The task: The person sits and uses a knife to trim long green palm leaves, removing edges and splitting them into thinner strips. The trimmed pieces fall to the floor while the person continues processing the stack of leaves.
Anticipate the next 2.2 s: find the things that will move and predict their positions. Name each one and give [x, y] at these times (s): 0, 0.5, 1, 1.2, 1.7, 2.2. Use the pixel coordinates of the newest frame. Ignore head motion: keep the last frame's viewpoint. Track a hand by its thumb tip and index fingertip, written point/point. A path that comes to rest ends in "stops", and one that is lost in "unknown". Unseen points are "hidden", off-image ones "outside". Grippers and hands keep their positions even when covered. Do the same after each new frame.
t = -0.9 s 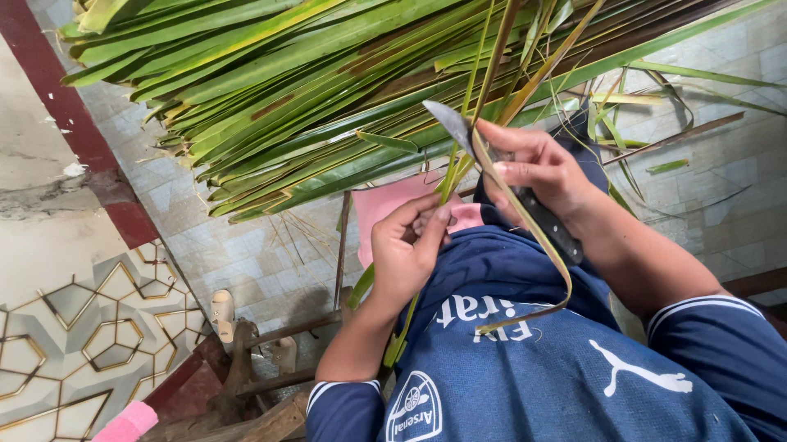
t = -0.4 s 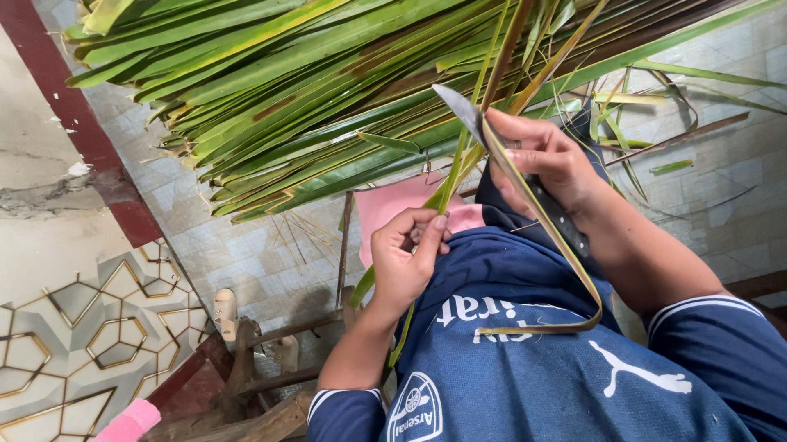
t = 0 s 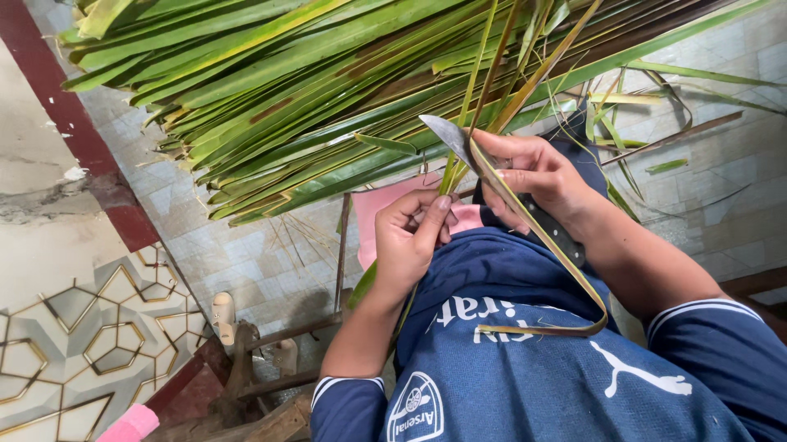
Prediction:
black-handled knife: [502, 184] [521, 150] [506, 181] [503, 183] [501, 204] [501, 179]
long split green palm leaf: [453, 174] [445, 190] [455, 174] [450, 178] [448, 184] [448, 185]
left hand: [445, 198]/[452, 196] [434, 229]/[441, 232] [444, 204]/[446, 204] [437, 211]/[438, 213] [442, 216]/[439, 217] [447, 220]/[441, 221]
right hand: [497, 178]/[473, 131] [513, 140]/[496, 85] [499, 173]/[477, 124] [494, 174]/[471, 128] [492, 195]/[457, 152] [509, 185]/[480, 132]

